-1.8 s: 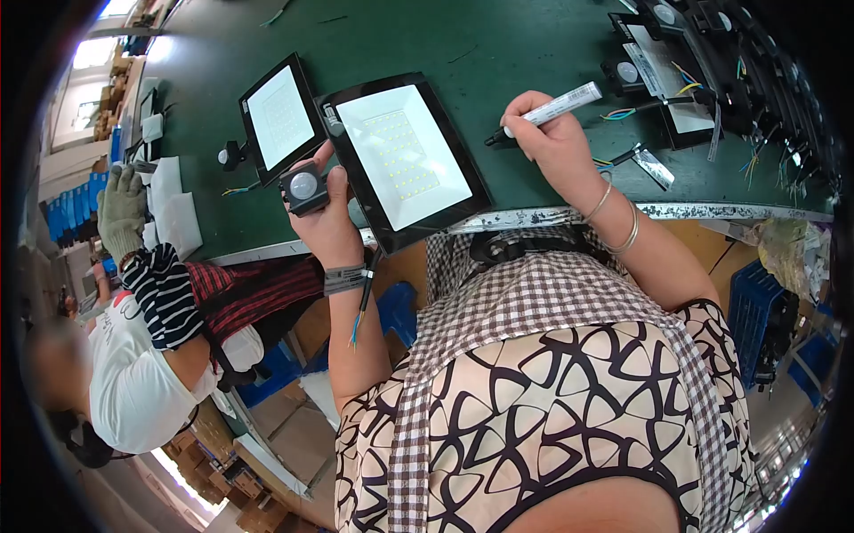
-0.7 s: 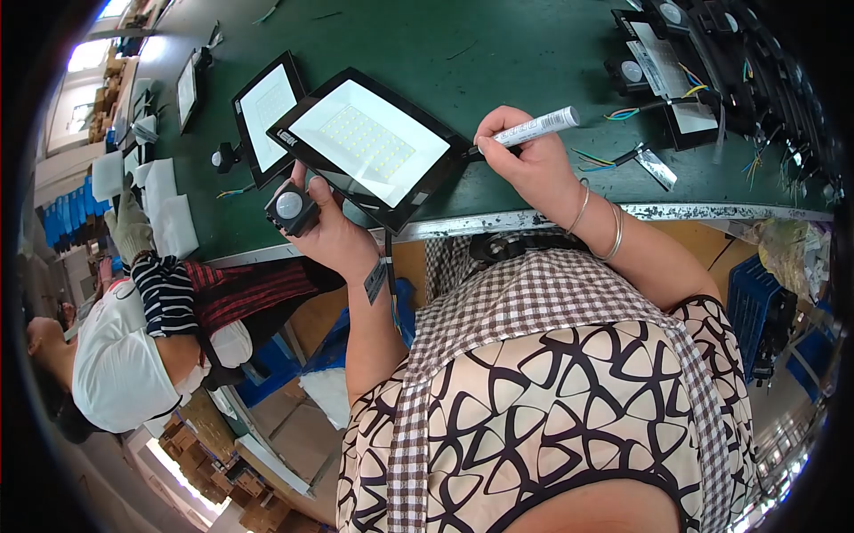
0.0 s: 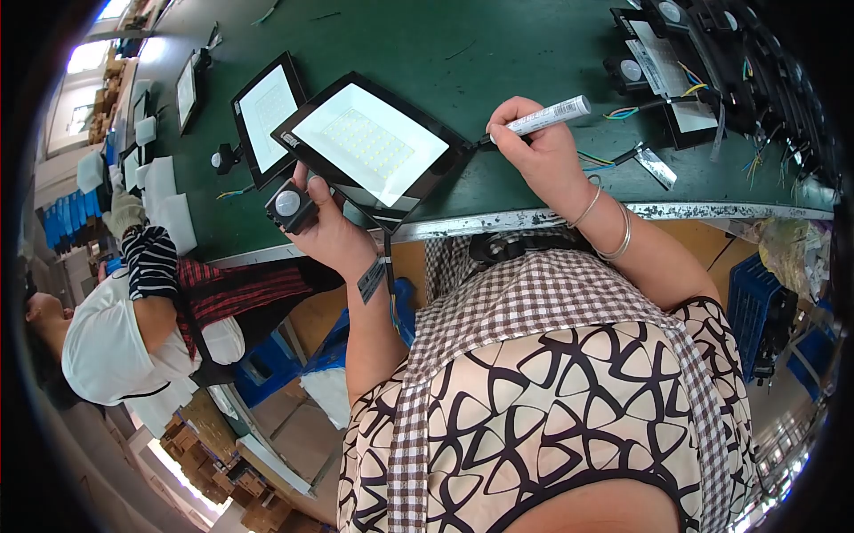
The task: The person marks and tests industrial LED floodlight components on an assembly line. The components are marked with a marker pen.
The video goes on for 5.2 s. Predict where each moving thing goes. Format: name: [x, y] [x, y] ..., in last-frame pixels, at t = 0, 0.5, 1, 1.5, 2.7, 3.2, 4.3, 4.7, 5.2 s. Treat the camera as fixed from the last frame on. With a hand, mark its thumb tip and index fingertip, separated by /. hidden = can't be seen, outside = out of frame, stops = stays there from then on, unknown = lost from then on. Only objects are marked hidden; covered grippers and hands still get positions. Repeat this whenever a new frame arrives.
marker pen: [536, 121] [529, 119] [502, 95] [527, 105] [441, 155] [466, 171] [442, 162] [451, 156] [454, 146]
black LED floodlight with sensor: [368, 144] [369, 144] [371, 133] [395, 142] [450, 135] stops
left hand: [315, 176]/[298, 170] [313, 176]/[302, 165] [308, 151]/[287, 149] [316, 183]/[316, 173] [365, 170]/[362, 156] [363, 170]/[362, 154] [358, 170]/[363, 156] [366, 169]/[363, 154] [359, 171]/[362, 156]
right hand: [493, 133]/[495, 136] [489, 132]/[492, 136] [478, 128]/[483, 129] [479, 127]/[479, 131] [402, 193]/[407, 190] [418, 199]/[420, 201] [403, 192]/[405, 192] [407, 188]/[410, 190] [409, 167]/[412, 168]

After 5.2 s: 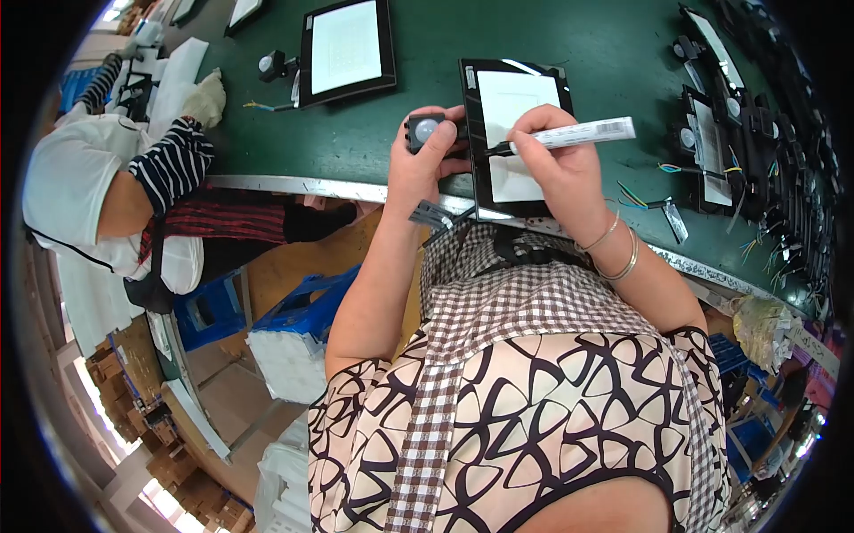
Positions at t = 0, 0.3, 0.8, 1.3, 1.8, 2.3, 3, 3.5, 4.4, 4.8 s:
marker pen: [563, 137] [634, 125] [638, 141] [721, 179] [650, 138] [647, 133] [700, 195] [668, 248] [662, 261] [661, 264]
black LED floodlight with sensor: [520, 131] [492, 175] [472, 170] [555, 138] [514, 171] [514, 172] [559, 67] outside stops
black LED floodlight with sensor: [717, 51] [717, 51] [717, 51] [717, 51] [717, 51] [717, 51] [717, 51] [717, 51] [727, 46] outside
left hand: [447, 124]/[445, 114] [429, 110]/[437, 110] [420, 99]/[427, 101] [534, 211]/[562, 194] [509, 264]/[522, 265] [507, 266]/[519, 268] [540, 107]/[562, 76] outside [691, 53]/[679, 28] outside
right hand: [514, 138]/[515, 141] [594, 115]/[593, 117] [610, 130]/[605, 132] [702, 150]/[694, 144] [606, 132]/[603, 134] [610, 138]/[609, 141] [673, 171]/[671, 174] [645, 226]/[648, 230] [641, 239]/[649, 239] [636, 239]/[647, 239]

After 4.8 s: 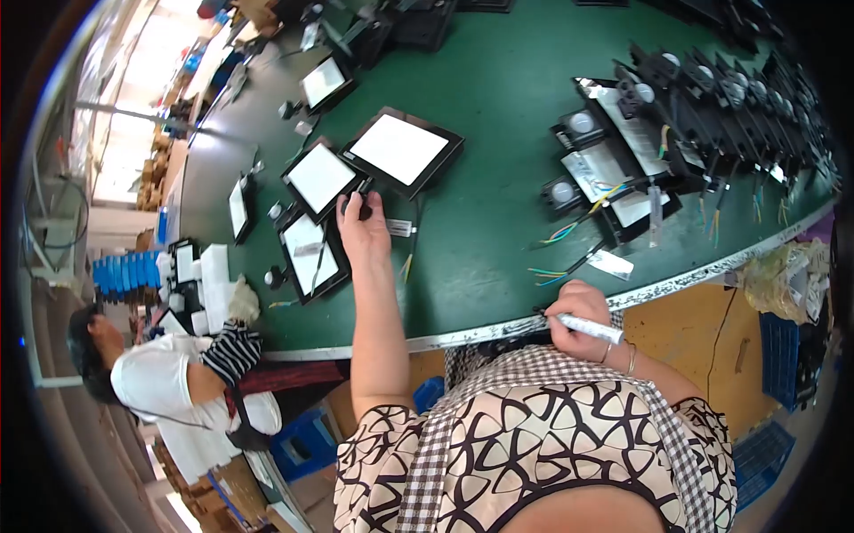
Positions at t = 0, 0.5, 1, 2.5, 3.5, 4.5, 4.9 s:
marker pen: [582, 325] [571, 315] [569, 309] [487, 223] [460, 261] [463, 255] [459, 247]
black LED floodlight with sensor: [400, 148] [392, 137] [397, 263] [382, 293] [387, 343] stops
left hand: [354, 195]/[346, 192] [358, 174]/[368, 169] [330, 262]/[335, 258] [323, 295]/[330, 297] [331, 343]/[339, 340] stops
right hand: [550, 316]/[554, 314] [542, 308]/[543, 308] [542, 304]/[544, 302] [456, 231]/[458, 234] [433, 272]/[435, 272] [437, 270]/[438, 270] [433, 263]/[438, 264]

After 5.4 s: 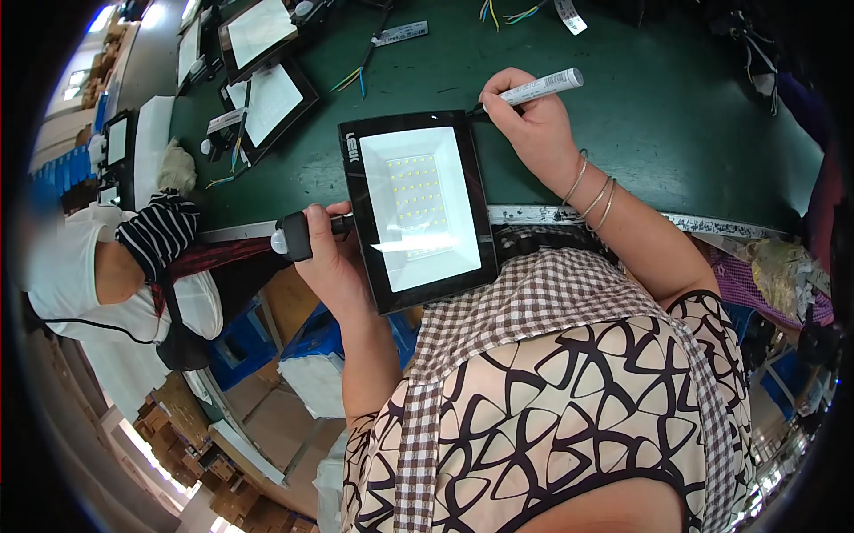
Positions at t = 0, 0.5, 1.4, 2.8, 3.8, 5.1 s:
marker pen: [528, 92] [524, 84] [510, 74] [526, 52] [481, 135] [457, 170]
black LED floodlight with sensor: [419, 208] [415, 206] [462, 201] [467, 196] [462, 212] [463, 204]
left hand: [309, 206]/[322, 204] [306, 203]/[320, 203] [385, 131]/[394, 143] stops
right hand: [486, 100]/[489, 102] [482, 91]/[486, 94] [457, 93]/[459, 97] [479, 62]/[481, 66] [431, 164]/[435, 163] [403, 191]/[402, 191]

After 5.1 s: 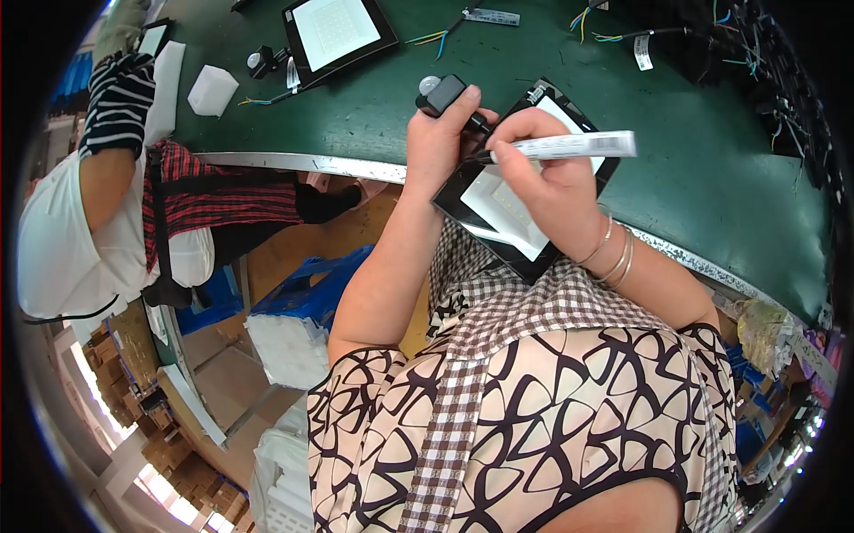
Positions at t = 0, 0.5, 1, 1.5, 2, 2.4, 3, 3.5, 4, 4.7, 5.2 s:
marker pen: [558, 148] [673, 180] [640, 162] [634, 160] [633, 159] [628, 175] [623, 165] [627, 170] [625, 161] [738, 187] [673, 100]
black LED floodlight with sensor: [527, 187] [512, 74] [502, 78] [527, 73] [527, 76] [529, 87] [540, 91] [524, 93] [529, 95] [546, 160] [531, 162]
left hand: [472, 90]/[478, 107] [430, 42]/[428, 45] [414, 51]/[411, 54] [446, 70]/[438, 66] [454, 84]/[438, 79] [470, 137]/[447, 134] [487, 150]/[467, 146] [464, 146]/[446, 145] [467, 153]/[454, 146] [547, 262]/[559, 258] [536, 265]/[552, 260]
right hand: [497, 151]/[498, 150] [642, 162]/[640, 158] [607, 155]/[605, 156] [599, 155]/[600, 157] [600, 152]/[600, 156] [592, 168]/[593, 170] [586, 163]/[586, 167] [589, 164]/[588, 168] [593, 154]/[592, 158] [719, 162]/[715, 162] [638, 89]/[634, 94]

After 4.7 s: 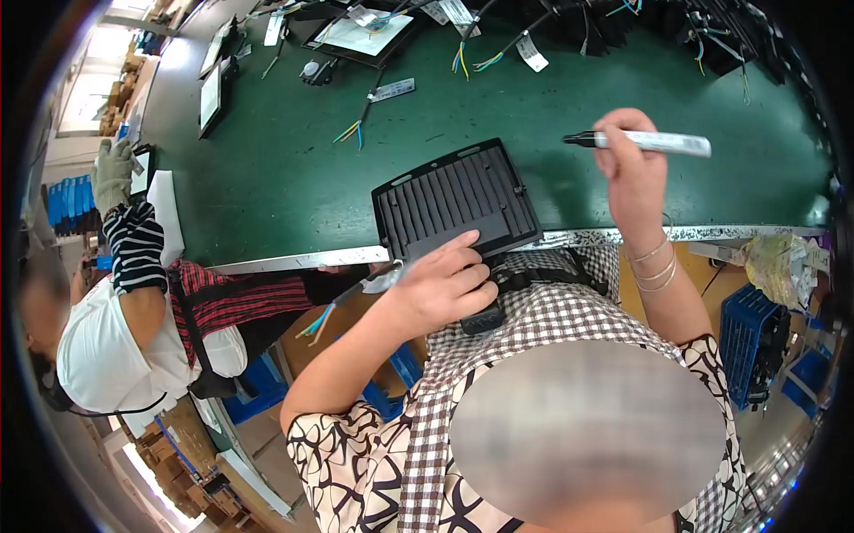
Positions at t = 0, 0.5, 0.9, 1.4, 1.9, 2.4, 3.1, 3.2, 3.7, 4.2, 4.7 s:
marker pen: [638, 141] [540, 96] [381, 159] [434, 108] [602, 151] [589, 173] [593, 169] [590, 170] [569, 186] [565, 190] [555, 180]
black LED floodlight with sensor: [456, 205] [452, 210] [453, 212] [442, 206] [237, 151] stops
black LED floodlight with sensor: [364, 35] [364, 35] [364, 35] [364, 35] [364, 35] [364, 35] [384, 186] [418, 197] [447, 195] stops
left hand: [478, 293]/[486, 286] [477, 297]/[488, 289] [479, 298]/[489, 287] [462, 286]/[467, 277] [196, 178]/[208, 172] [334, 70]/[332, 75] [304, 172]/[317, 166] [341, 178]/[352, 172] [372, 165]/[375, 163] [375, 160]/[380, 160] [378, 159]/[383, 161]
right hand: [605, 129]/[602, 131] [503, 106]/[504, 112] [370, 194]/[379, 192] [394, 128]/[399, 133] [575, 146]/[574, 149] [559, 170]/[561, 169] [558, 166]/[557, 167] [554, 167]/[553, 168] [533, 195]/[534, 197] [527, 198]/[529, 199] [525, 186]/[524, 189]

